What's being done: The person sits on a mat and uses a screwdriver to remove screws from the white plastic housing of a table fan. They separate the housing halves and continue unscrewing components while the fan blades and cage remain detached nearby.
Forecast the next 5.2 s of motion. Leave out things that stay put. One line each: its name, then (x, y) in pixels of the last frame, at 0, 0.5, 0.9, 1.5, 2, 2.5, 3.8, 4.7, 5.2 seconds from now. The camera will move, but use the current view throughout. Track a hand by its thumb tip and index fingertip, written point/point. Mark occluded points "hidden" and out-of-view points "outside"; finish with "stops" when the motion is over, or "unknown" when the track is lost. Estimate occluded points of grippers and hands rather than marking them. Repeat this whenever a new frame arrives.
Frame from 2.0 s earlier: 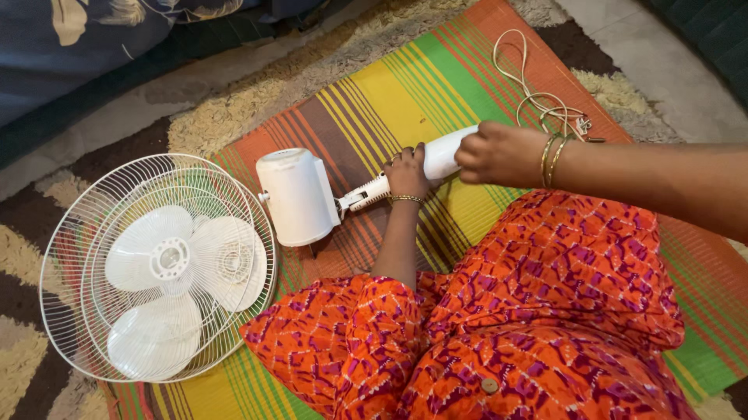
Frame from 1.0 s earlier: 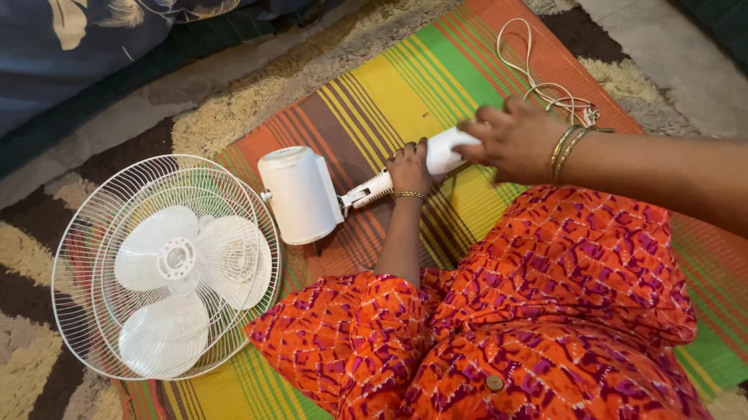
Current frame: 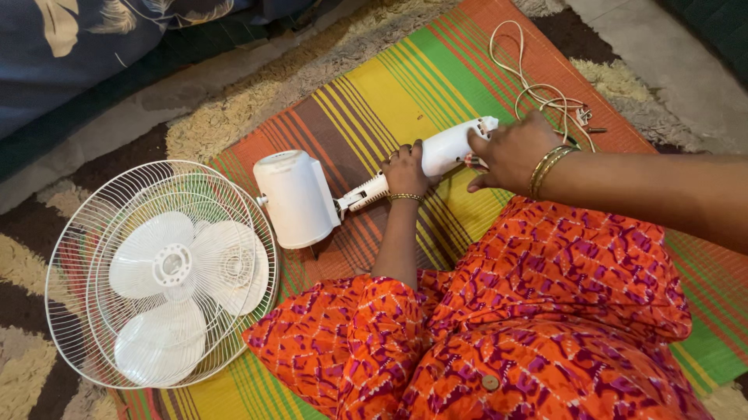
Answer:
white fan stand housing: (439, 153) (440, 152) (443, 155) (437, 164) (419, 176) (416, 178) (426, 175) (409, 174) (409, 181)
white fan motor head: (296, 199) (295, 199) (291, 197) (287, 206) (289, 206) (292, 206) (317, 217) (306, 213) (310, 223)
flag-patterned screwdriver: (473, 161) (484, 117) (493, 81) (479, 98) (472, 101) (471, 115) (472, 116) (429, 176) (397, 213)
left hand: (441, 182)/(416, 142) (443, 182)/(417, 141) (438, 184)/(418, 144) (432, 194)/(413, 154) (253, 197)/(223, 196) (248, 192)/(253, 207) (306, 232)/(277, 229) (309, 225)/(283, 233) (320, 232)/(279, 236)
right hand: (482, 189)/(485, 143) (501, 146)/(476, 144) (516, 102)/(523, 72) (503, 116)/(506, 105) (497, 118)/(501, 106) (494, 123)/(500, 110) (500, 122)/(508, 112) (442, 186)/(451, 157) (410, 233)/(405, 211)

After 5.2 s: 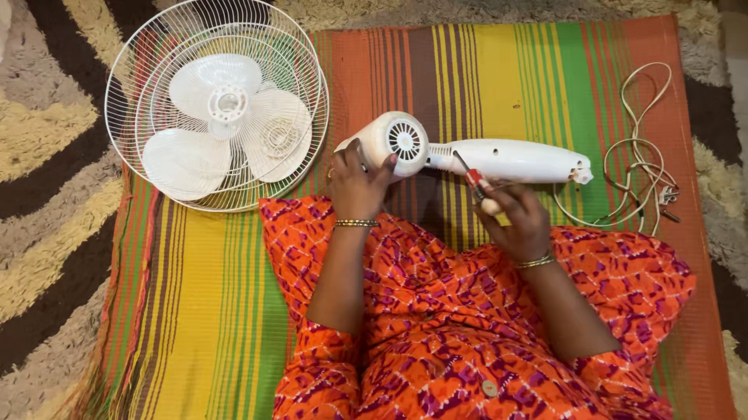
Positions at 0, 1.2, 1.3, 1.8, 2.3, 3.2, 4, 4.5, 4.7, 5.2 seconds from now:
white fan stand housing: (505, 161) (504, 173) (504, 173) (506, 166) (505, 165) (503, 148) (501, 142) stops
white fan motor head: (389, 147) (374, 165) (375, 164) (376, 159) (376, 154) (372, 162) (377, 161) (383, 170) stops
flag-patterned screwdriver: (477, 183) (470, 401) (480, 419) hidden hidden (420, 238) (430, 212) (433, 223) (439, 214) (442, 219)
left hand: (394, 160)/(354, 141) (418, 196)/(426, 157) (419, 208)/(426, 163) (441, 166)/(447, 144) (442, 172)/(449, 146) (448, 165)/(443, 143) (447, 156)/(440, 131) (443, 159)/(437, 133) stops
right hand: (475, 209)/(487, 185) (437, 220)/(444, 201) (435, 221)/(442, 204) (437, 224)/(439, 198) (435, 233)/(430, 213) (429, 175)/(460, 169) (448, 210)/(436, 200) (438, 229)/(438, 199) (438, 226)/(434, 220) (443, 245)/(440, 235)

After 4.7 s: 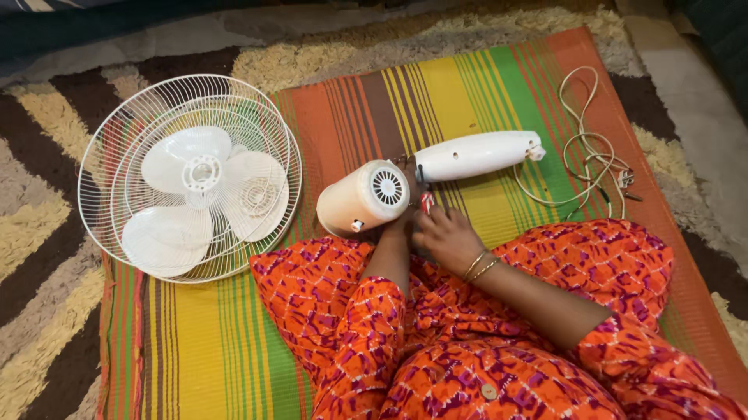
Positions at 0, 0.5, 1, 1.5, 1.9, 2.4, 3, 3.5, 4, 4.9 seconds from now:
white fan stand housing: (467, 156) (466, 158) (469, 160) (467, 167) (465, 165) (469, 172) (491, 148) (472, 134) (541, 131) (484, 143)
white fan motor head: (363, 198) (364, 203) (366, 203) (369, 218) (371, 217) (384, 222) (388, 245) (419, 223) (418, 226) (412, 230)
flag-patterned screwdriver: (428, 202) (430, 211) (561, 138) (565, 163) (566, 164) (574, 156) stops
left hand: (419, 183)/(409, 159) (419, 185)/(410, 158) (426, 187)/(411, 157) (435, 197)/(424, 162) (475, 187)/(470, 157) (385, 156)/(383, 178) (414, 168)/(380, 160) (441, 189)/(401, 168) (439, 203)/(421, 174) (425, 189)/(399, 173)
right hand: (429, 242)/(424, 238) (438, 260)/(433, 251) (546, 178)/(538, 178) (532, 192)/(536, 185) (518, 173)/(525, 175) (501, 184)/(492, 188) (501, 167)/(475, 162) (490, 155)/(438, 152) (513, 155)/(480, 144) (475, 170)/(438, 177)

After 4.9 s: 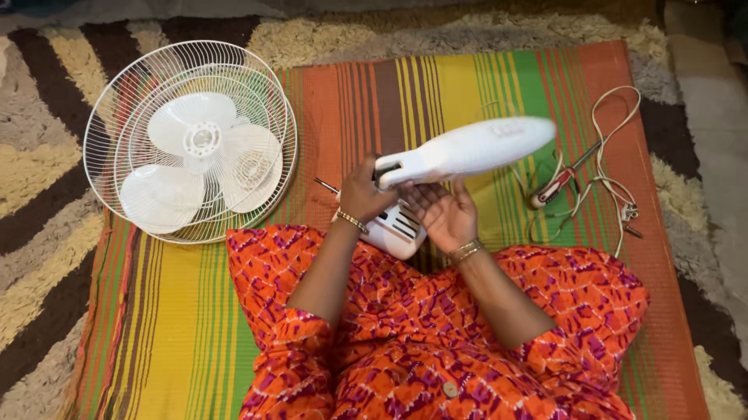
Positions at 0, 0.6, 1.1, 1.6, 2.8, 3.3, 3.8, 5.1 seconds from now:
white fan stand housing: (470, 149) (450, 161) (464, 151) (505, 139) (502, 134) (505, 135) (505, 142) (505, 142)
white fan motor head: (389, 226) (386, 222) (382, 213) (396, 205) (404, 195) (403, 196) (403, 190) (407, 218)
flag-patterned screwdriver: (561, 180) (561, 180) (561, 180) (561, 180) (561, 180) (561, 180) (561, 180) (593, 196)
left hand: (408, 187)/(384, 167) (397, 173)/(377, 156) (389, 170)/(371, 136) (415, 162)/(400, 126) (406, 165)/(387, 143) (403, 163)/(377, 146) (381, 150)/(367, 147) (374, 175)/(365, 182)
right hand: (461, 175)/(424, 176) (492, 177)/(472, 175) (496, 172)/(481, 162) (539, 149)/(521, 137) (521, 150)/(509, 147) (498, 161)/(499, 158) (432, 216)/(442, 191) (546, 189)/(573, 183)

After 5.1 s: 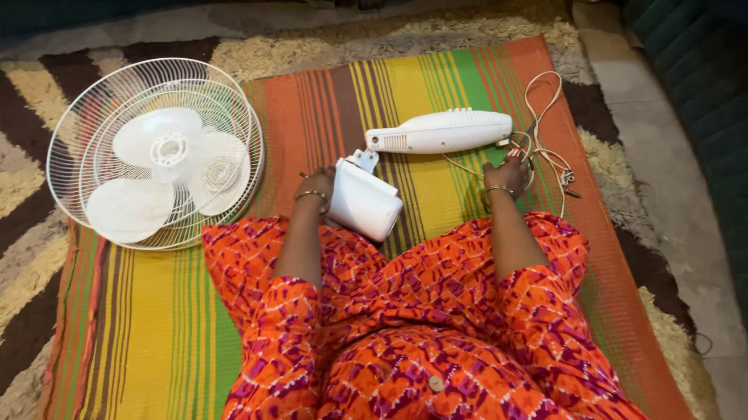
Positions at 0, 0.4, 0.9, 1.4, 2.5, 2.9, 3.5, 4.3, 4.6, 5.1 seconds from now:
white fan stand housing: (444, 132) (444, 132) (452, 126) (438, 113) (430, 100) (428, 97) (423, 90) stops
flag-patterned screwdriver: (514, 155) (510, 159) (513, 154) (511, 148) (567, 144) (550, 127) (516, 137) (459, 117) (446, 118) (432, 129)
short loose wire: hidden hidden (495, 196) (495, 196) (496, 151) (518, 115) (465, 161) (440, 203) stops
left hand: (331, 166)/(325, 175) (326, 159)/(296, 155) (414, 156)/(414, 106) (399, 151)/(386, 135) (398, 146)/(384, 133) (399, 147)/(386, 138) (400, 143)/(387, 134) stops
right hand: (487, 165)/(509, 157) (519, 152)/(522, 144) (502, 166)/(515, 148) (493, 158)/(511, 148) (595, 131)/(602, 140) (563, 132)/(577, 132) (532, 129)/(541, 133) (475, 121)/(485, 120) (453, 129)/(469, 121) (435, 141)/(451, 133)

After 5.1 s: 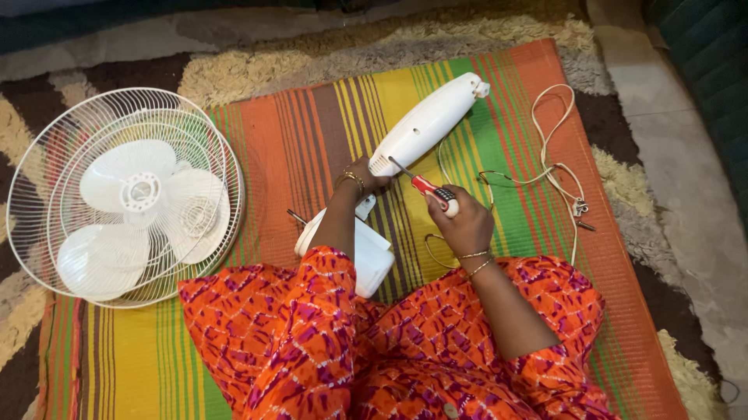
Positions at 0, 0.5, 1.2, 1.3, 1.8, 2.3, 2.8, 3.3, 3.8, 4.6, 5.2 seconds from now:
flag-patterned screwdriver: (425, 188) (427, 188) (425, 207) (429, 205) (430, 206) (428, 199) (434, 207) (435, 202) (431, 205) (436, 204) (512, 182)
left hand: (392, 183)/(374, 172) (390, 183)/(373, 167) (390, 186)/(382, 138) (388, 187)/(382, 140) (391, 186)/(387, 143) (387, 184)/(389, 142) (406, 190)/(417, 170) (384, 184)/(385, 155) (386, 185)/(376, 152) (392, 185)/(367, 153) (394, 190)/(369, 163)
right hand: (429, 197)/(447, 186) (442, 214)/(429, 194) (429, 206)/(423, 210) (426, 211)/(431, 197) (449, 196)/(433, 200) (433, 215)/(434, 196) (442, 200)/(441, 198) (440, 218)/(453, 208) (453, 204)/(447, 200) (438, 225)/(449, 197) (495, 205)/(510, 191)

